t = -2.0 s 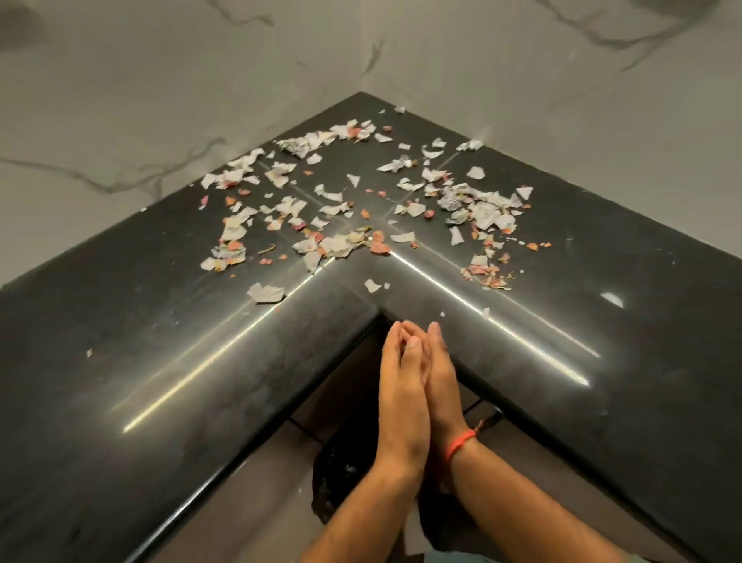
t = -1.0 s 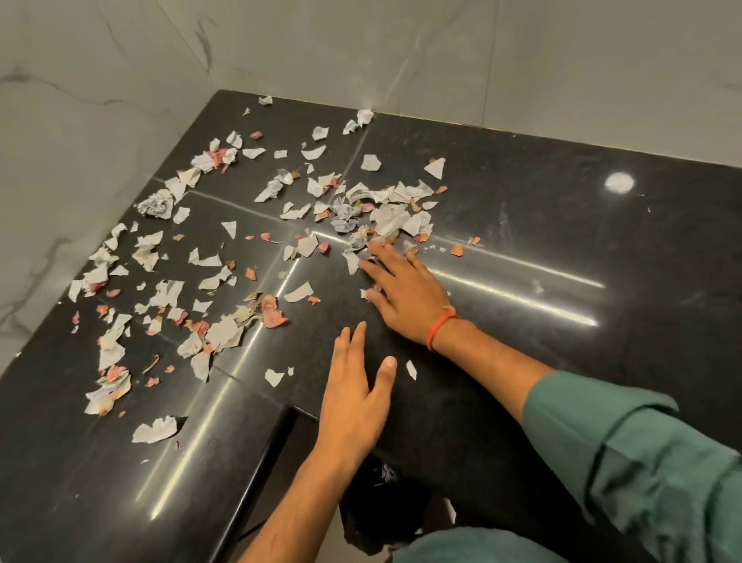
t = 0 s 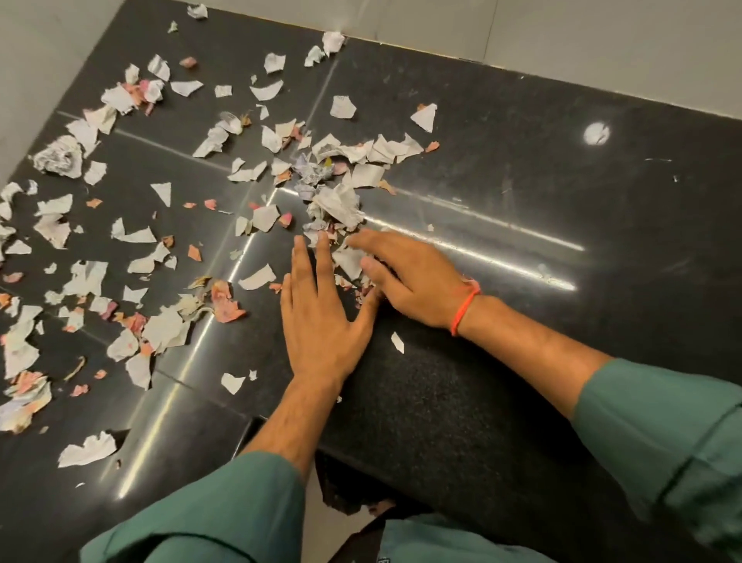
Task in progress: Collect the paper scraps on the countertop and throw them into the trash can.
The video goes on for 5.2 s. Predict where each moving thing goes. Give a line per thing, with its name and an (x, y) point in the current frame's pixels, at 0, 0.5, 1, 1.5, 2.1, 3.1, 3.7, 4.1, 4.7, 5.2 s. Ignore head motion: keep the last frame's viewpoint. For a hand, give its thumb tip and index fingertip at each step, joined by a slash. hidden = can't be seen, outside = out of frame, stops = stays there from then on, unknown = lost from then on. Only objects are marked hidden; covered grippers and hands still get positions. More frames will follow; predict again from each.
bunch of torn paper scraps: (342, 200) (343, 210) (345, 255) (343, 252) (356, 253) (347, 300) (351, 295) (368, 276) (372, 249) (341, 276)
left hand: (374, 280)/(317, 234) (388, 290)/(316, 233) (386, 288)/(319, 231) (387, 289)/(315, 234) (385, 285)/(309, 233) (330, 276)/(279, 234) (343, 274)/(291, 235) (339, 274)/(294, 237) (321, 263)/(326, 239) (263, 303)/(273, 279)
right hand: (364, 261)/(349, 238) (376, 148)/(369, 146) (355, 94)/(347, 109) (311, 172)/(311, 197) (298, 170)/(291, 190) (341, 345)/(305, 250) (335, 278)/(322, 270) (345, 274)/(332, 231) (347, 262)/(328, 253) (293, 300)/(270, 293)

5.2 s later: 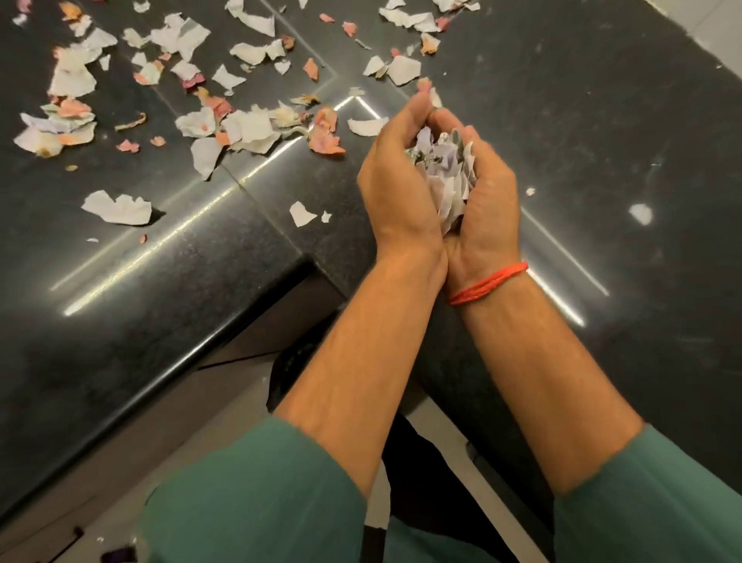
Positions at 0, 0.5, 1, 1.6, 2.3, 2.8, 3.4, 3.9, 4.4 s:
bunch of torn paper scraps: (444, 174) (350, 319) (338, 404) (325, 382) (324, 368) stops
bunch of white and pink paper scraps: (377, 87) (377, 87) (377, 87) (377, 87) (377, 87) (377, 87) (377, 87) (377, 87) (352, 101)
left hand: (417, 123)/(432, 107) (265, 327)/(281, 304) (279, 417)/(289, 399) (286, 387)/(301, 380) (275, 394)/(293, 384) (243, 392)/(265, 370) (347, 283)/(338, 227) (353, 185)/(302, 120) (359, 126)/(326, 70)
right hand: (449, 136)/(418, 123) (290, 327)/(282, 309) (294, 412)/(290, 403) (321, 384)/(309, 386) (323, 383)/(309, 383) (305, 386)/(295, 373) (369, 313)/(401, 249) (422, 197)/(456, 148) (373, 148)/(365, 99)

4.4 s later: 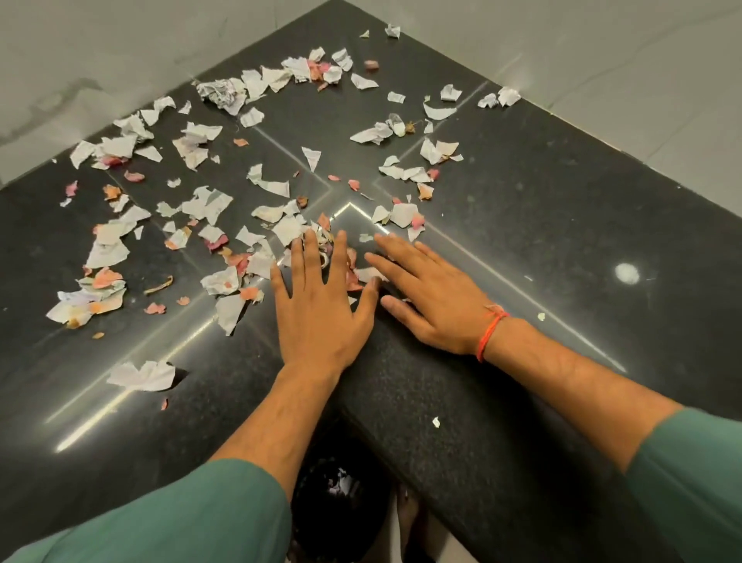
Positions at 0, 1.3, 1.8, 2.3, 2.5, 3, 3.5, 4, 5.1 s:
bunch of white and pink paper scraps: (359, 250) (386, 237) (386, 237) (386, 237) (385, 230) (378, 223) (378, 223) (372, 221) (370, 250)
left hand: (370, 276)/(336, 230) (387, 281)/(336, 224) stops
right hand: (385, 294)/(372, 251) (472, 114)/(488, 99) (428, 142)/(425, 118) (429, 141)/(424, 134) (396, 191)/(387, 182) (397, 124)/(391, 117) (393, 110)/(392, 107) (363, 171)/(348, 169) (344, 226)/(322, 220)

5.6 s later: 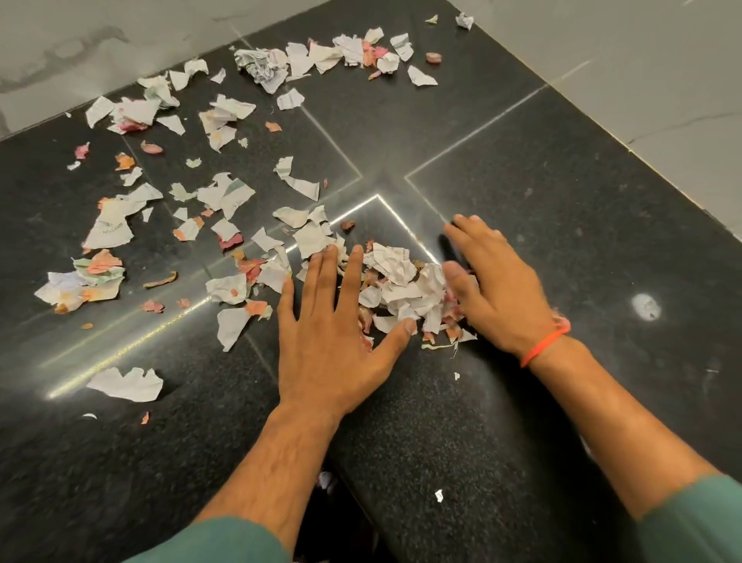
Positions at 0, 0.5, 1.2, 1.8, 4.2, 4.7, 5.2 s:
bunch of white and pink paper scraps: (403, 296) (368, 318) (374, 277) (389, 272) hidden hidden (317, 483)
left hand: (408, 318)/(354, 244) (402, 312)/(349, 242) (376, 294)/(341, 237) (338, 214)/(324, 180) unknown
right hand: (452, 260)/(452, 224) (349, 336)/(344, 257) (377, 290)/(367, 273) (389, 283)/(406, 236) unknown

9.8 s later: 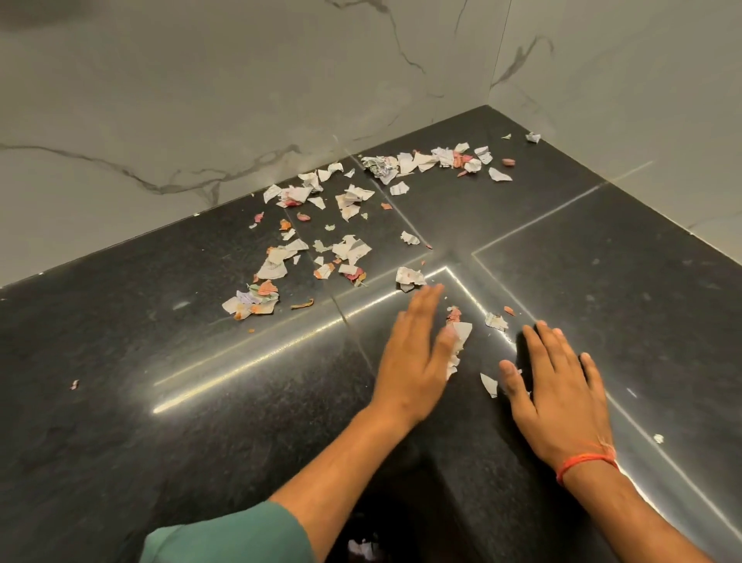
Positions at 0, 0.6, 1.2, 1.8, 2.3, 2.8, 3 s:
pile of white and orange paper scraps: (330, 273) (327, 269) (446, 313) (465, 309) (448, 312) (464, 338) (465, 339)
left hand: (448, 325)/(437, 284) (299, 265)/(289, 244) (386, 259)/(387, 238) (461, 292)/(472, 260) (456, 234)/(458, 217) (454, 267)/(468, 258) (398, 280)/(395, 260)

